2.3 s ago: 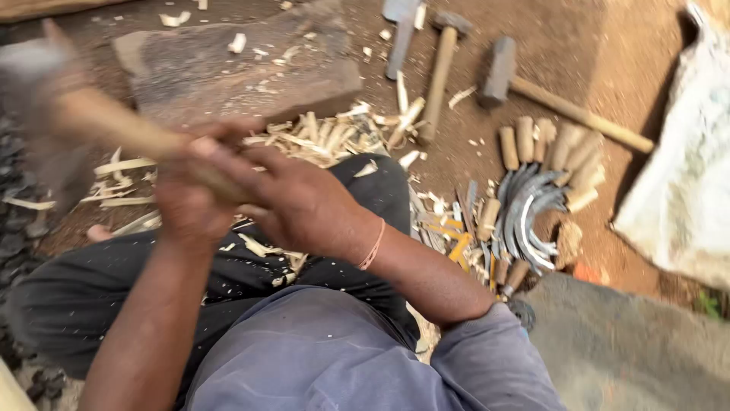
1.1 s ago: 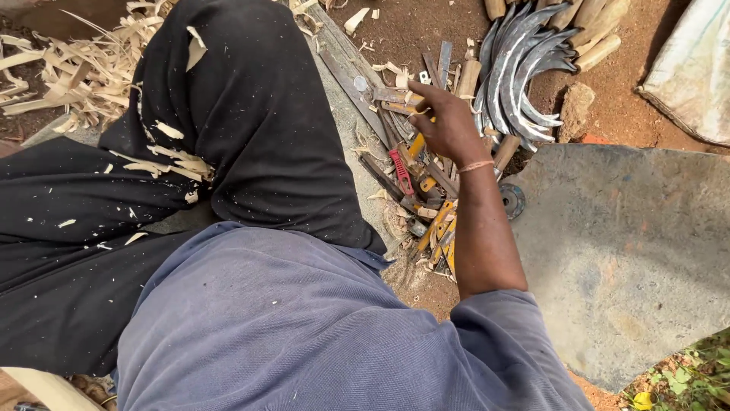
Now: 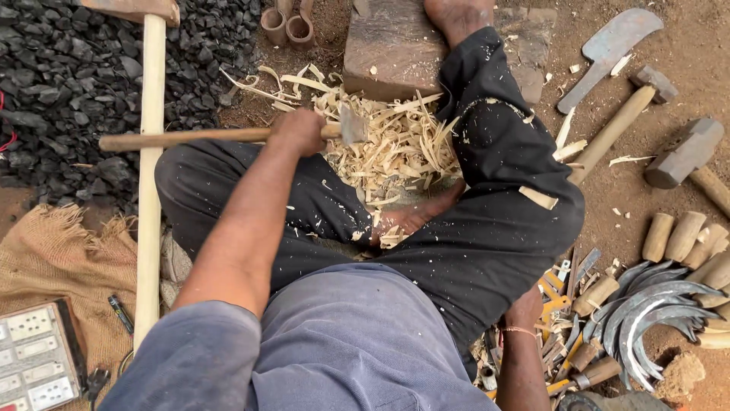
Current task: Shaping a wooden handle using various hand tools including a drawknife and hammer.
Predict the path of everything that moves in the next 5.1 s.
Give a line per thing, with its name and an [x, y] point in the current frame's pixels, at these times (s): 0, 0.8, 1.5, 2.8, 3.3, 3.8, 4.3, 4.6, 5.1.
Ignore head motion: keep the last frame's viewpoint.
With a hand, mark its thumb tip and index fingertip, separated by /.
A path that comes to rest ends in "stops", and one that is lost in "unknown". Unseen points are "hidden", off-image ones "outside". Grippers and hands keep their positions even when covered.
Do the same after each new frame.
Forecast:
adze with wooden handle: [257, 135] [379, 119] [364, 157] [333, 149] [333, 149] [340, 163] [334, 148] stops
rusty socketed axe head: [302, 18] [302, 18] [302, 18] outside [293, 22] [310, 42] [267, 80] [294, 91] [284, 104]
left hand: [321, 149]/[321, 140] [374, 149]/[370, 139] [345, 155]/[343, 154] [322, 58]/[323, 56] [328, 74]/[309, 61] [339, 87]/[329, 72] [316, 95]/[301, 94] [331, 113]/[326, 111] [325, 127]/[326, 104]
right hand: [506, 270]/[520, 271] [504, 263]/[510, 252] [508, 261]/[516, 249] [645, 258]/[661, 253] [364, 138]/[369, 106] [358, 140]/[364, 128] [355, 127]/[356, 110] stops

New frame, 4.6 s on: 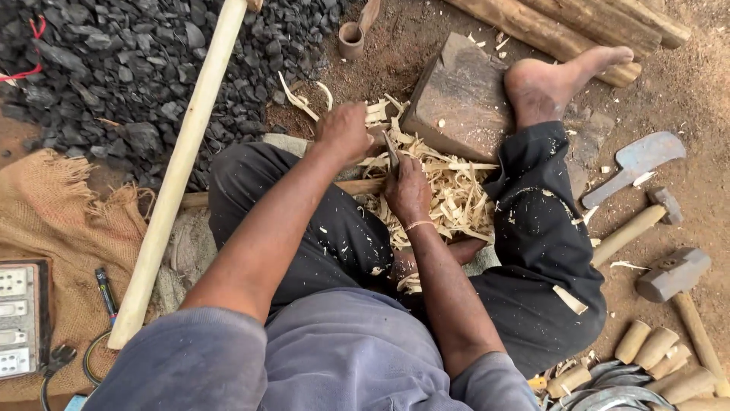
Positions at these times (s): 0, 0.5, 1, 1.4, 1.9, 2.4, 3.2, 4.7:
adze with wooden handle: [363, 186] [363, 182] [365, 189] [375, 185] [380, 161] [378, 172] [386, 184] [366, 154]
rusty socketed axe head: [367, 139] [340, 139] [327, 154] [332, 161] [319, 159] [313, 161] [314, 165] [269, 187]
left hand: [366, 145]/[359, 139] [350, 152]/[358, 128] [358, 155]/[360, 145] [374, 184]/[358, 151] [372, 185]/[363, 132] [369, 185]/[363, 133] [364, 188]/[359, 181] [357, 172]/[352, 165]
right hand: [392, 174]/[398, 152] [391, 171]/[395, 151] [389, 179]/[396, 154] [388, 186]/[396, 156] [384, 176]/[377, 130] [389, 186]/[372, 134] [401, 182]/[399, 139] [536, 369]/[565, 361]

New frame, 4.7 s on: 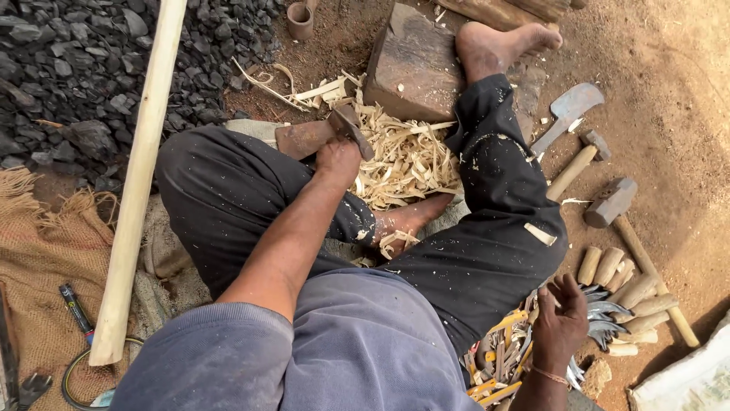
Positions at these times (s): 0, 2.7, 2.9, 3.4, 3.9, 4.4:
adze with wooden handle: [352, 137] [321, 186] stops
long flat metal file: hidden [665, 292] [473, 222] [379, 193] [388, 191] [374, 188]
handful of wood shavings: [314, 92] [314, 92] [314, 92] [314, 92] [305, 133] [301, 126]
left hand: [346, 157]/[340, 152] [321, 55]/[318, 44] [294, 45]/[289, 41] [305, 118]/[309, 112] [302, 148]/[273, 115] [311, 152]/[294, 119]
right hand: [545, 287]/[567, 274] [624, 301]/[647, 286] [467, 262]/[464, 231] [402, 227]/[391, 207] [392, 222]/[390, 193] [383, 221]/[385, 189]

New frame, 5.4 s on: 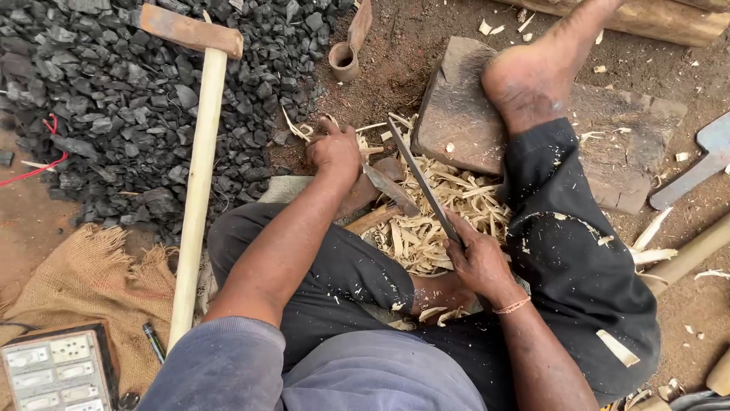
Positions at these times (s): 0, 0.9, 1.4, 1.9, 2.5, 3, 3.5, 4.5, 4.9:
long flat metal file: [433, 205] [426, 219] [429, 220] [429, 214] [431, 212] [455, 172] [445, 168] [426, 164] [436, 155]
handful of wood shavings: [348, 135] [457, 29] [655, 194] stops
left hand: [341, 156]/[340, 123] [456, 59]/[448, 8] [475, 102]/[481, 60] [317, 110]/[325, 107] [348, 115]/[343, 107] [252, 160]/[241, 156] [405, 75]/[404, 71] [381, 107]/[355, 74] [383, 132]/[360, 81]
right hand: [444, 244]/[447, 208] [443, 255]/[439, 225] [445, 249]/[441, 222] [446, 249]/[439, 216] [448, 252]/[445, 218] [460, 224]/[465, 185] [475, 203]/[461, 169] [428, 209]/[431, 167] [432, 206]/[441, 162]

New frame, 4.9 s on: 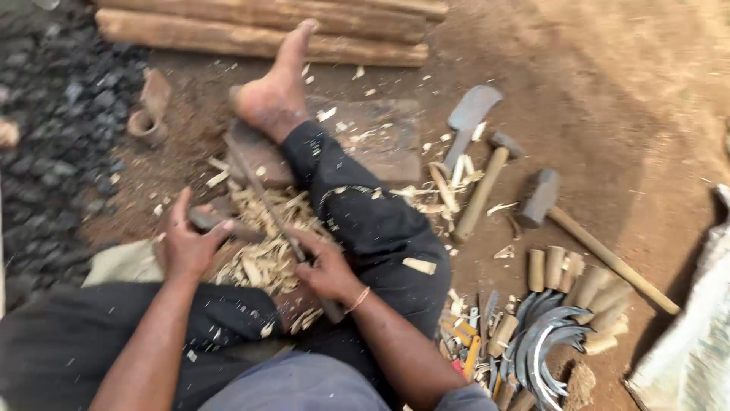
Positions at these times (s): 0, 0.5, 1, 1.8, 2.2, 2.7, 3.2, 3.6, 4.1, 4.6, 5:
long flat metal file: [279, 226] [300, 252] [286, 256] [311, 276] [298, 277] [276, 252] [271, 258] [248, 252] [247, 252] [250, 250] [254, 253]
left hand: [230, 227]/[186, 193] [223, 206]/[185, 180] [221, 223]/[222, 228] [238, 246]/[249, 249] [219, 248]/[223, 246] [201, 231]/[199, 229] [211, 237]/[206, 242] [187, 226]/[184, 231] [183, 230]/[180, 237] [184, 221]/[181, 227] [197, 236]/[194, 243]
right hand: [298, 269]/[287, 230] [326, 290]/[306, 251] [316, 280]/[278, 254] [352, 314]/[330, 274] [342, 316]/[318, 275] [307, 273]/[281, 239] [318, 290]/[285, 256] [288, 279]/[250, 246] [291, 280]/[255, 247] [289, 279]/[253, 243] [297, 283]/[262, 250]

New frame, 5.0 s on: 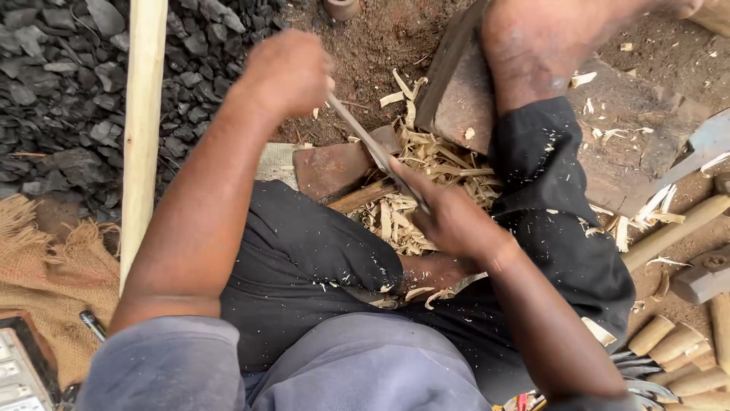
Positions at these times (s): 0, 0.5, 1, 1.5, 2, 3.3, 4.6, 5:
long flat metal file: [388, 163] [387, 166] [388, 164] [384, 156] [384, 159] [392, 177] [432, 227] [405, 195]
left hand: [331, 101]/[323, 107] [325, 95]/[317, 102] [323, 90]/[317, 92] [320, 81]/[310, 82] [323, 86]/[318, 89] [325, 103]/[320, 105] [360, 153]/[352, 153] [343, 129]/[335, 132]
right hand: [420, 228]/[401, 168] [416, 225]/[399, 166] [416, 214]/[396, 157] [413, 220]/[395, 158] [417, 222]/[397, 161] [421, 235]/[404, 171] [457, 276]/[442, 217] [436, 254]/[421, 193]

